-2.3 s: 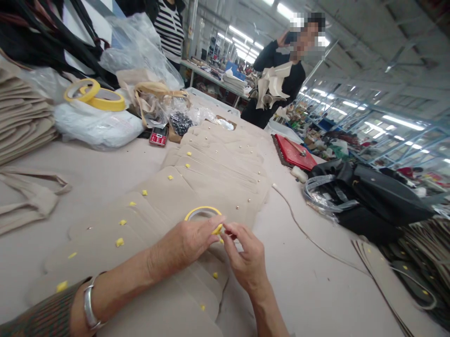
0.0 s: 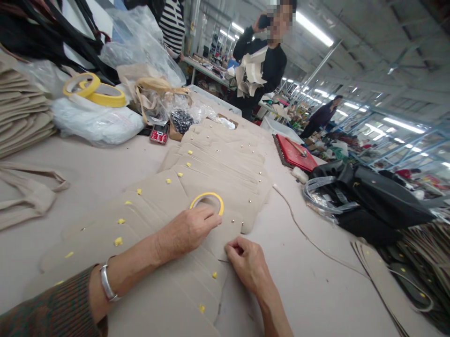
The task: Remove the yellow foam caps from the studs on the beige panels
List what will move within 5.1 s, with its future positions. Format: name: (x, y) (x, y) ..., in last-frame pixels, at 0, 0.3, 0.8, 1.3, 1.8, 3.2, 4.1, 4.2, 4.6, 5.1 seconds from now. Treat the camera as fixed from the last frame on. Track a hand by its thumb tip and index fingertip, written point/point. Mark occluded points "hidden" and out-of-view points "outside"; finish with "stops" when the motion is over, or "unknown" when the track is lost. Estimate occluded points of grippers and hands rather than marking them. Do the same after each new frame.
yellow tape roll: (207, 208) (206, 223) (205, 220) (205, 217) (207, 218) (206, 220) (215, 225) (215, 226) (215, 221) (212, 212)
left hand: (214, 225)/(217, 227) (220, 235)/(232, 218) unknown
right hand: (231, 246)/(228, 251) (233, 237)/(227, 228) unknown

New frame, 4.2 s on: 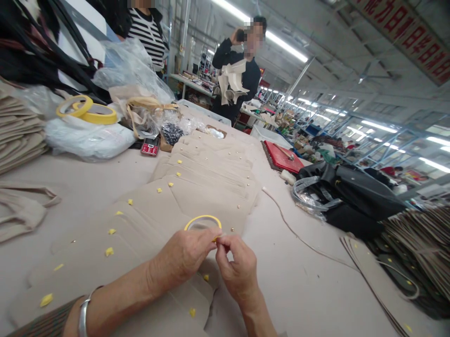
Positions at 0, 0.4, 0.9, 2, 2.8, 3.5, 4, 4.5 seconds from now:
yellow tape roll: (203, 228) (204, 224) (203, 217) (204, 222) (209, 227) (210, 223) stops
left hand: (215, 245)/(223, 238) (218, 236)/(216, 245) (214, 233)/(213, 237) (215, 238)/(214, 241) (220, 239)/(231, 226) (222, 238)/(222, 245) (215, 244)/(215, 246) (216, 243)/(216, 245)
right hand: (223, 244)/(215, 245) (226, 237)/(221, 241) (236, 228)/(234, 231) (235, 229)/(232, 232) (231, 241)/(228, 234) (231, 236)/(230, 241) (234, 226)/(233, 231) (235, 230)/(236, 231)

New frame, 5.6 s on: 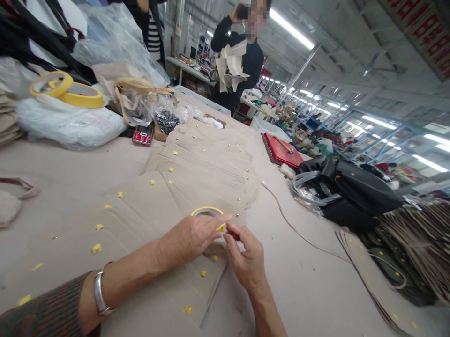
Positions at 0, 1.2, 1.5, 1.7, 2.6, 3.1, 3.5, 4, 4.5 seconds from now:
yellow tape roll: (207, 220) (203, 216) (203, 215) (203, 216) (208, 210) (211, 223) (209, 225) (204, 217) (205, 218)
left hand: (219, 233)/(231, 219) (211, 232)/(212, 234) (211, 232)/(213, 234) (211, 232)/(213, 234) (216, 225)/(217, 231) (224, 243)/(233, 228) (216, 238)/(219, 243) (212, 235)/(212, 239) (210, 237)/(211, 241)
right hand: (230, 236)/(225, 229) (232, 236)/(231, 242) (231, 239)/(229, 245) (231, 239)/(231, 237) (227, 250)/(224, 256) (230, 242)/(223, 238) (231, 242)/(226, 243) (241, 230)/(240, 235) (234, 231)/(234, 238)

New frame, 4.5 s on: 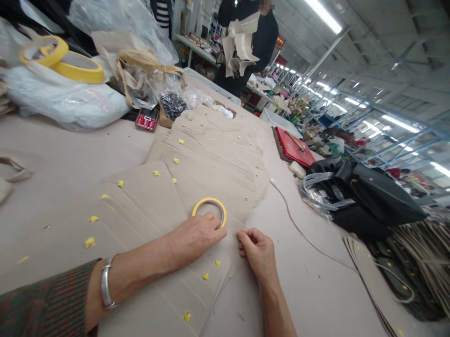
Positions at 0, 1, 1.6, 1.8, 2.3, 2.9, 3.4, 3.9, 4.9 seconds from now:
yellow tape roll: (209, 214) (208, 213) (210, 222) (211, 223) (220, 221) (211, 209) (211, 209) (212, 208) (212, 222)
left hand: (213, 235)/(214, 239) (211, 232)/(214, 237) (225, 238)/(236, 224) (221, 239)/(225, 240) (230, 237)/(231, 241) (219, 231)/(217, 233) (218, 230)/(216, 233) (219, 227)/(218, 231) (224, 236)/(225, 241)
right hand: (240, 231)/(238, 238) (236, 230)/(233, 236) (232, 239)/(226, 233) (233, 242)/(225, 243) (240, 228)/(239, 232) (235, 227)/(233, 232) (236, 229)/(236, 230) (233, 226)/(229, 231) (236, 240)/(231, 240)

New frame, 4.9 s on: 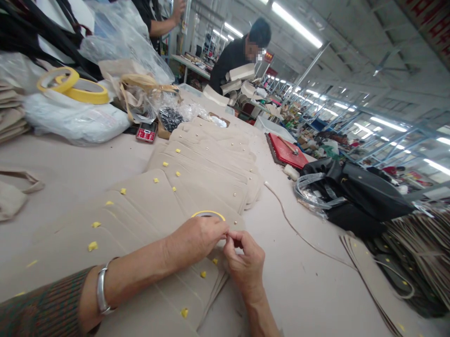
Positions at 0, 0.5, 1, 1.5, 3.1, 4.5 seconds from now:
yellow tape roll: (208, 223) (207, 212) (207, 212) (207, 212) (203, 210) (202, 198)
left hand: (220, 235)/(220, 240) (215, 231)/(214, 234) (213, 233)/(213, 235) (213, 233)/(212, 236) (219, 234)/(215, 233) (207, 218)/(207, 220)
right hand: (231, 238)/(226, 239) (241, 225)/(239, 230) (233, 227)/(231, 233) (234, 231)/(232, 233) (225, 219)/(223, 229) (227, 221)/(224, 221)

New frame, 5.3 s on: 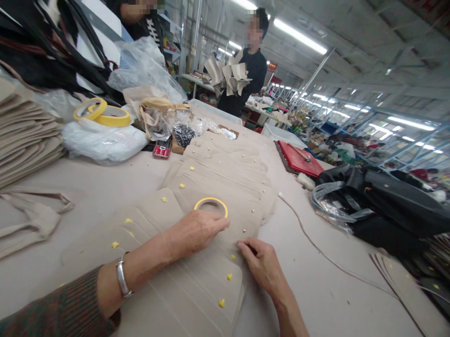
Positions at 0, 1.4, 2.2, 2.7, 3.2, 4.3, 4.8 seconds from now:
yellow tape roll: (211, 212) (215, 217) (213, 218) (213, 219) (219, 224) (223, 215) (219, 218)
left hand: (217, 228)/(221, 231) (224, 235)/(224, 238) (221, 239)/(221, 241) (218, 238)/(220, 242) (231, 240)/(243, 226) (233, 235)/(233, 238) (226, 239)/(225, 241)
right hand: (241, 245)/(236, 250) (250, 234)/(248, 237) (246, 232)/(249, 230) (242, 231)/(239, 233) (242, 242)/(239, 231) (255, 235)/(253, 238) (246, 239)/(243, 241)

